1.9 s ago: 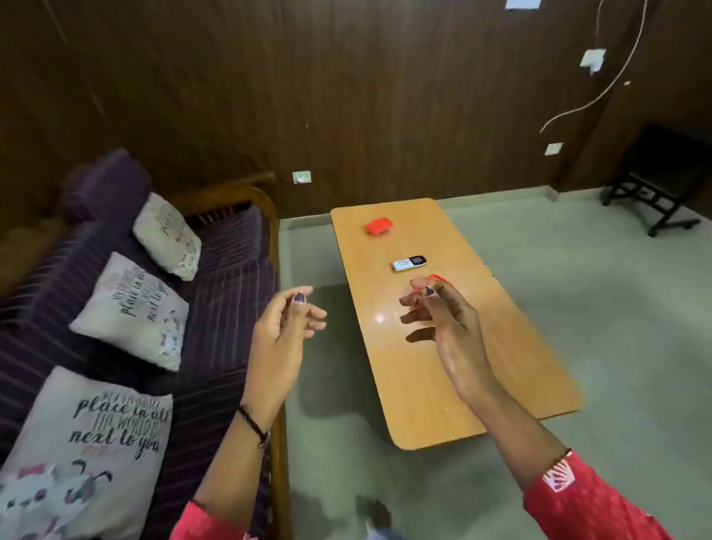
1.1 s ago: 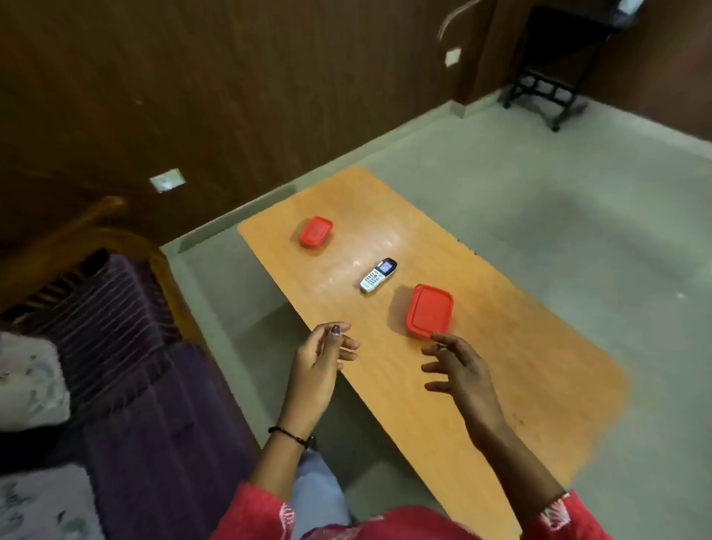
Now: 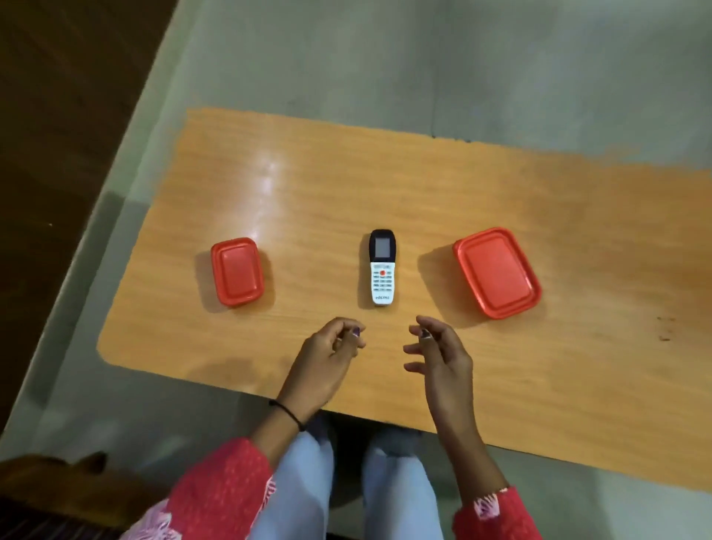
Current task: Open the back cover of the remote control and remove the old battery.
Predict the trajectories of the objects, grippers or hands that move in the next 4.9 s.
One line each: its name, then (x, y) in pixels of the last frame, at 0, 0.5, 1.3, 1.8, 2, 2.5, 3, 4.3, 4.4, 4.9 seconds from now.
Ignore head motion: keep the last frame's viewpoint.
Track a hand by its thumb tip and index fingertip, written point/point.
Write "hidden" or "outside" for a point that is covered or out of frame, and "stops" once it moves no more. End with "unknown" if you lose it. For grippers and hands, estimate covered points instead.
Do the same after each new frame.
white remote control: (383, 267) (383, 267) (383, 267) (374, 269) (356, 294) (367, 314) (357, 321) (356, 310) (356, 309) (371, 315)
white battery cover: hidden hidden hidden hidden (367, 323) (376, 309) (346, 312) (330, 310) (332, 310) (348, 322)
left hand: (357, 329)/(368, 329) (339, 347)/(351, 342) (303, 375)/(314, 377) (340, 300)/(331, 278) (335, 300)/(329, 275) (355, 327)/(359, 311) (351, 311)/(357, 300) (344, 309)/(331, 282) (347, 310)/(330, 283) (355, 324)/(362, 302)
right hand: (426, 335)/(417, 317) (388, 355)/(381, 344) (377, 373)/(384, 357) (369, 292)/(375, 283) (374, 307)/(363, 308) (369, 314)/(371, 300) (351, 324)/(345, 314) (345, 340)/(359, 310) (348, 338)/(360, 308) (371, 338)/(371, 309)

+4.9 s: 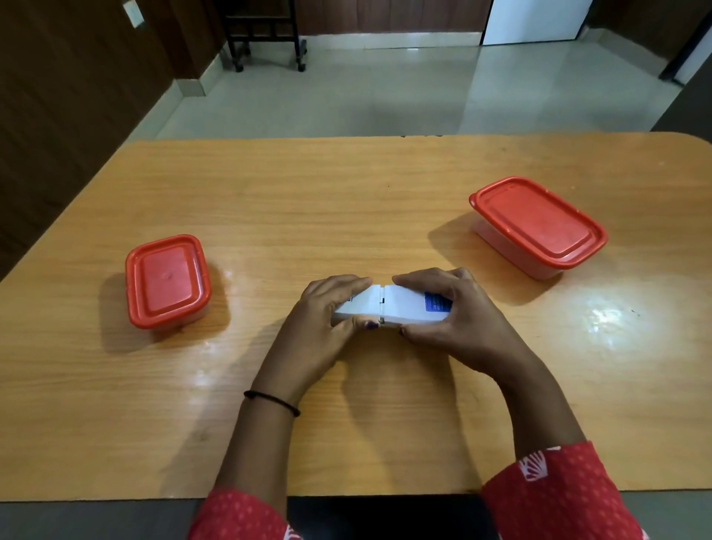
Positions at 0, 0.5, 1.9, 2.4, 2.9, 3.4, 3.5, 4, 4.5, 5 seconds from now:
white remote control: (389, 305) (409, 318) (395, 315) (395, 316) (390, 313) (392, 315) stops
white battery cover: (358, 303) (305, 300) (299, 320) stops
blue battery: hidden (374, 317) (414, 330) (408, 337) (407, 337) (406, 336) (406, 337) (405, 336) (414, 338) (457, 310)
blue battery: hidden (374, 310) (406, 333) (398, 338) stops
left hand: (370, 315)/(374, 275) (328, 299)/(309, 272) (415, 352)/(380, 298) (423, 358)/(378, 282) (415, 357)/(378, 283) (421, 358)/(378, 283) (423, 358)/(377, 282) (422, 356)/(376, 283) (427, 358)/(376, 284) (427, 360)/(377, 283)
right hand: (402, 327)/(392, 277) (425, 338)/(407, 290) (422, 308)/(406, 282) (413, 319)/(401, 315) (408, 314)/(401, 313) (417, 316)/(399, 310) (417, 316)/(400, 310) (400, 321)/(403, 319) (413, 328)/(404, 311) (443, 307)/(451, 301)

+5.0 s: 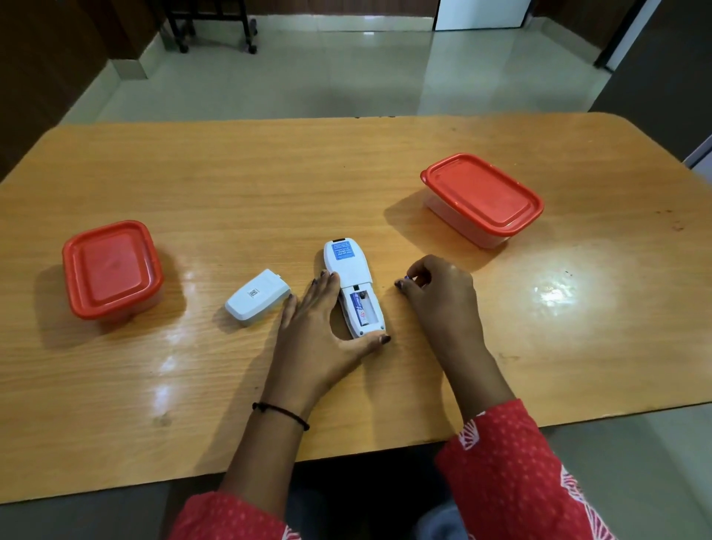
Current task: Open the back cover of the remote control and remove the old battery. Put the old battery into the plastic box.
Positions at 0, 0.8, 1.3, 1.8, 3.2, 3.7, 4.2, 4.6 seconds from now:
blue battery: (359, 308) (359, 310) (360, 308) (360, 307) (433, 292) (428, 292) (427, 292) (433, 299)
left hand: (386, 328)/(335, 258) (381, 325)/(335, 259) (377, 328)/(336, 263) (381, 363)/(338, 271) (405, 321)/(388, 272) (399, 318)/(386, 272) (396, 322)/(376, 270) (396, 309)/(385, 271)
right hand: (400, 278)/(407, 273) (364, 289)/(353, 287) (341, 303)/(345, 314) (360, 307)/(348, 294) (439, 300)/(441, 285) (437, 285)/(439, 274) (435, 282)/(430, 271) (454, 265)/(454, 249)

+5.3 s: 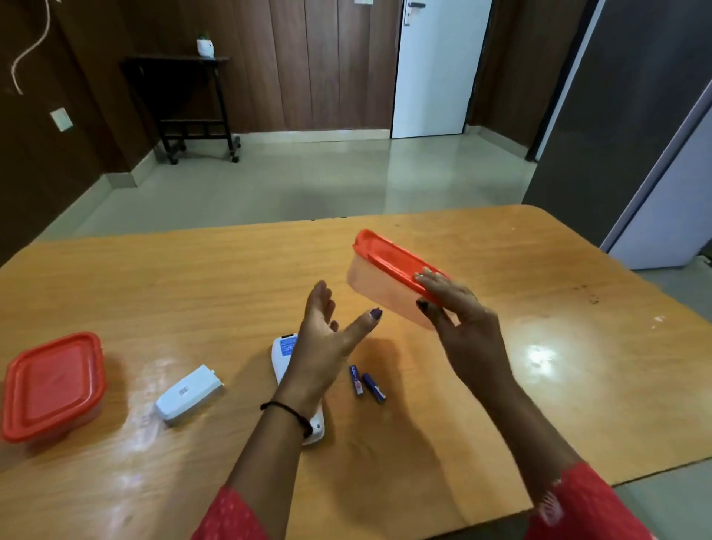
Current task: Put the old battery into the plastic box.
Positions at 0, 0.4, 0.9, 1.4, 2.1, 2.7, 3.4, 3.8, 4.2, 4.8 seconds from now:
blue battery: (356, 381) (356, 381) (356, 381) (356, 381) (356, 381) (356, 381) (355, 371) (370, 318) (370, 326) (370, 338)
blue battery: (374, 387) (374, 387) (374, 387) (374, 387) (374, 387) (374, 387) (377, 385) (407, 320) (383, 316) (404, 344)
large clear plastic box: (392, 292) (372, 394) (365, 437) (333, 402) (359, 339) (378, 303) (382, 302) (382, 302) (382, 302) (398, 324)
large red lid: (398, 263) (389, 366) (363, 406) (495, 343) (494, 390) (494, 390) (494, 390) (494, 390) (494, 390) (491, 398)
left hand: (384, 316)/(330, 276) (405, 437)/(339, 324) (450, 508)/(301, 337) (359, 465)/(246, 356) (405, 392)/(320, 378) (363, 361)/(347, 320) (355, 364)/(338, 377) (368, 321)/(357, 334) (362, 302)/(363, 305) (375, 340)/(367, 322)
right hand: (422, 304)/(418, 269) (405, 413)/(378, 356) (389, 408)/(367, 389) (547, 281)/(539, 310) (490, 324)/(484, 324) (412, 324)/(415, 317) (374, 382)/(375, 374) (412, 327)/(409, 319) (397, 303)/(390, 304) (482, 393)/(525, 382)

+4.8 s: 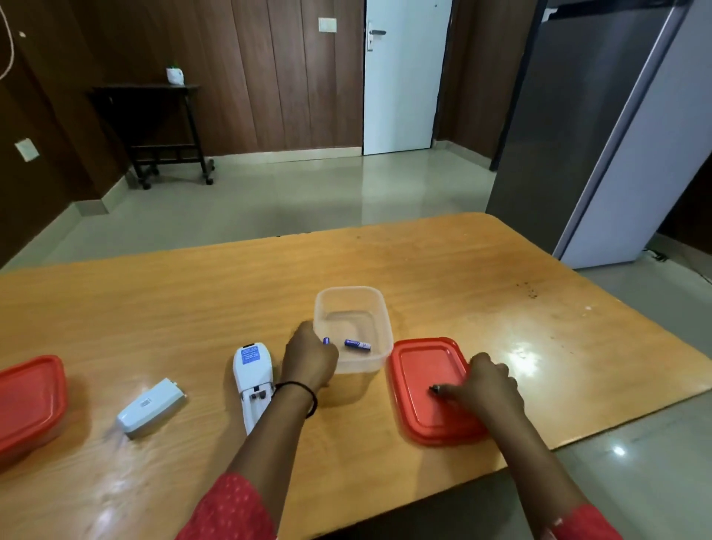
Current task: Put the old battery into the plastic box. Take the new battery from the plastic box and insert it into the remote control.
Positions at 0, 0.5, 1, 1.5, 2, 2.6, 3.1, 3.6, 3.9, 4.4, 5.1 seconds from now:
large clear plastic box: (353, 327) (358, 352) (341, 349) (347, 393) (377, 405) (371, 384) (391, 412) (387, 393) (405, 390) (409, 374) (409, 374)
large red lid: (436, 389) (444, 390) (391, 339) (372, 350) (376, 352) (372, 357) (392, 390) (384, 365) (403, 341) (414, 334) (414, 334)
left hand: (329, 343)/(323, 327) (337, 382)/(332, 360) (341, 371)/(347, 362) (328, 365)/(341, 366) (350, 371)/(352, 363) (331, 293)/(344, 299) (364, 313)/(376, 337) (342, 304)/(361, 317) (388, 346)/(359, 321) (374, 358)/(362, 334) outside
right hand: (429, 385)/(469, 372) (447, 377)/(472, 371) (354, 368)/(348, 337) (349, 356)/(342, 331) (416, 355)/(410, 348) (423, 369)/(412, 361) (425, 313)/(422, 368) (426, 336)/(410, 347) (449, 349)/(434, 363) (468, 336)/(469, 334) (57, 435)/(48, 388)

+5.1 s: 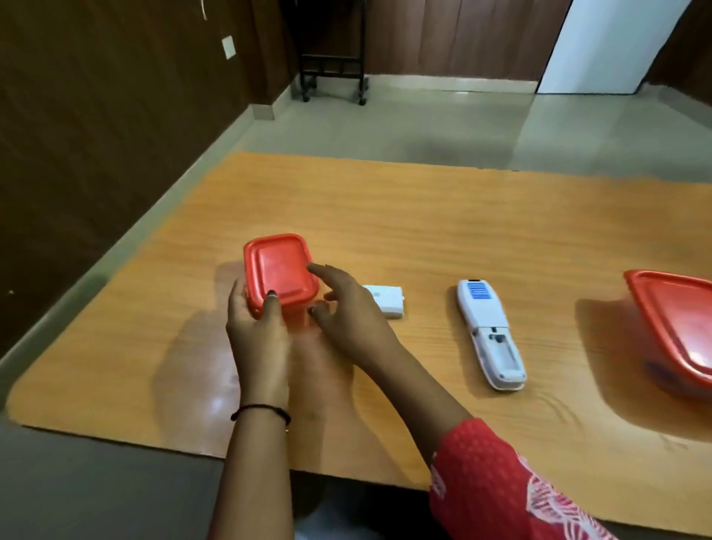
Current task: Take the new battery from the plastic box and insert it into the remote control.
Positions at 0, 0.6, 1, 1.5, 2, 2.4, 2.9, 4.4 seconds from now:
small clear plastic box: (286, 307) (302, 326) (347, 324) (362, 321) (439, 305) (455, 330) (335, 318) (289, 324)
small red lid: (280, 271) (307, 283) (358, 299) (380, 301) (484, 380) (482, 344) (465, 353) (370, 385)
blue battery: hidden hidden hidden hidden hidden hidden (363, 341) (426, 322)
blue battery: hidden hidden hidden hidden hidden hidden (372, 336) (320, 336)
left hand: (274, 291)/(254, 269) (268, 281)/(306, 276) (320, 296)/(377, 294) (348, 284)/(382, 286) (460, 301)/(439, 271) (471, 300)/(451, 272) (285, 290)/(329, 273) (243, 293)/(263, 306)
right hand: (316, 308)/(308, 264) (319, 332)/(329, 292) (377, 332)/(385, 309) (414, 324)/(404, 312) (472, 265)/(453, 279) (511, 273)/(497, 246) (520, 285)/(503, 283) (418, 332)/(423, 306)

